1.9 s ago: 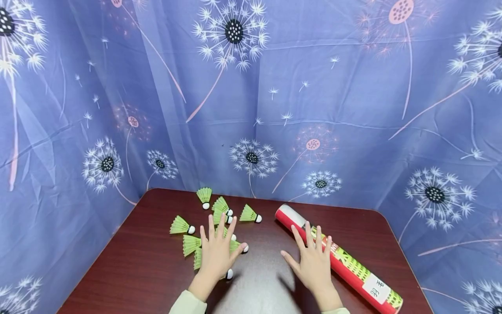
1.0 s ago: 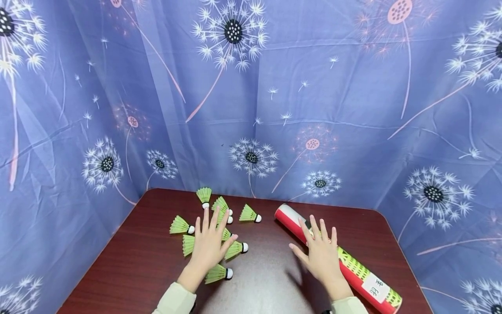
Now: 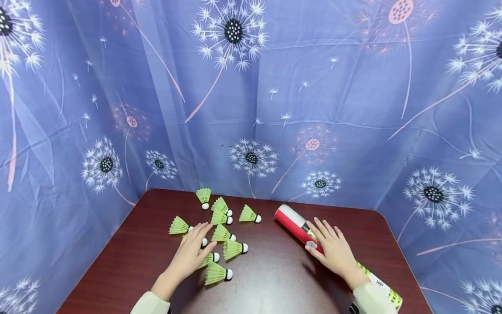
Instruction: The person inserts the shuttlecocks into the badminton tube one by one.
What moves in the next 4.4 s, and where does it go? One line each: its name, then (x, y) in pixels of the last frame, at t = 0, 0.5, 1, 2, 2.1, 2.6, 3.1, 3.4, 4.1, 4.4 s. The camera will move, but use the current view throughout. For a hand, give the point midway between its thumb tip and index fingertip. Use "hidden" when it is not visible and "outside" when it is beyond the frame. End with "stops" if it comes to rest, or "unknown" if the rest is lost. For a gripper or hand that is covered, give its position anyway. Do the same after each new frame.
red and green shuttlecock tube: (337, 259) (337, 259) (337, 259) (338, 256) (338, 256) (338, 256) (338, 253) (336, 250) (328, 250) (323, 251)
green shuttlecock: (218, 274) (218, 274) (218, 274) (219, 273) (219, 273) (219, 273) (219, 269) (219, 264) (218, 239) (218, 228)
left hand: (217, 233) (215, 244) (213, 258) (213, 272) (212, 273) (213, 275) (213, 273) (211, 268) (208, 243) (208, 232)
right hand: (309, 235) (308, 235) (308, 238) (308, 240) (309, 240) (310, 241) (310, 240) (308, 240) (297, 242) (293, 245)

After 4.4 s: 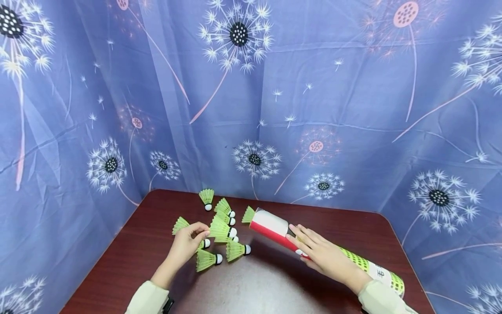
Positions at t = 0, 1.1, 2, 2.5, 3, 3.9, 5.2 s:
red and green shuttlecock tube: (327, 254) (320, 259) (320, 261) (319, 261) (318, 259) (322, 258) (324, 256)
green shuttlecock: (222, 229) (235, 221) (244, 227) (244, 230) hidden hidden hidden
left hand: (212, 233) (227, 226) (241, 232) (244, 234) (246, 233) (233, 235) (232, 249)
right hand: (296, 247) (290, 255) (290, 256) (291, 256) (290, 255) (294, 251) (298, 250)

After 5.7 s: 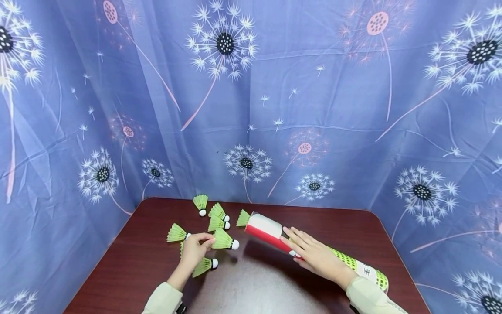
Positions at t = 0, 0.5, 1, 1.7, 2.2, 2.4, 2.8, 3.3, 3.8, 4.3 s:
green shuttlecock: (224, 241) (223, 223) (234, 219) (241, 223) (241, 225) (241, 226) (242, 227) hidden hidden hidden
left hand: (217, 241) (214, 224) (227, 220) (237, 226) (240, 228) (242, 229) (243, 232) (244, 233) (243, 232) (229, 225)

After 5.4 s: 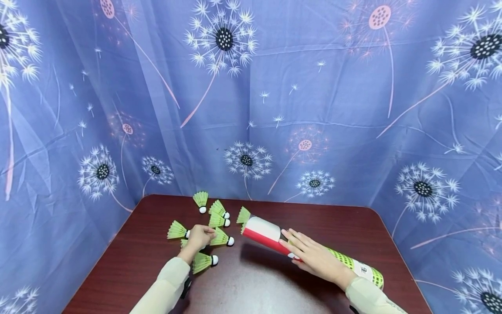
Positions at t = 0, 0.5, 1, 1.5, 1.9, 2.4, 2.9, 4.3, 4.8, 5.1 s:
green shuttlecock: (221, 238) (221, 238) (222, 232) (224, 219) (231, 222) (236, 225) (237, 228) (239, 230) hidden hidden
left hand: (218, 234) (218, 235) (219, 230) (220, 221) (225, 224) (234, 229) (237, 230) (243, 232) (239, 229) (225, 226)

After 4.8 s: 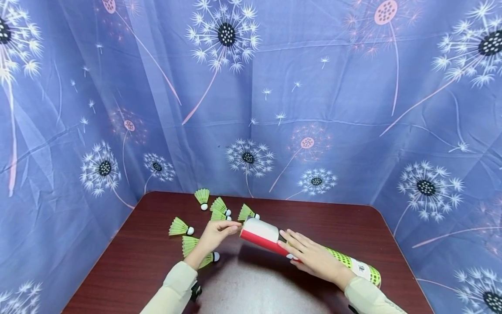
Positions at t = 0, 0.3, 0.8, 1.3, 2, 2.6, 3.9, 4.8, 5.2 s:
green shuttlecock: (191, 245) (191, 245) (191, 245) (194, 245) (194, 245) (197, 232) (227, 227) (235, 229) (237, 232)
left hand: (241, 226) (226, 224) (192, 226) (186, 244) (188, 245) (189, 233) (221, 226) (235, 230) (238, 233)

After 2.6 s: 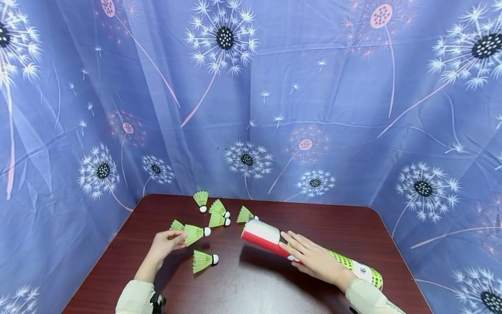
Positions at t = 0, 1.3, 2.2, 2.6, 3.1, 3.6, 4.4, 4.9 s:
green shuttlecock: (196, 234) (226, 228) (235, 230) (236, 232) (237, 234) hidden hidden hidden
left hand: (188, 235) (220, 228) (234, 232) (237, 235) (241, 237) (240, 236) (206, 237) (195, 255)

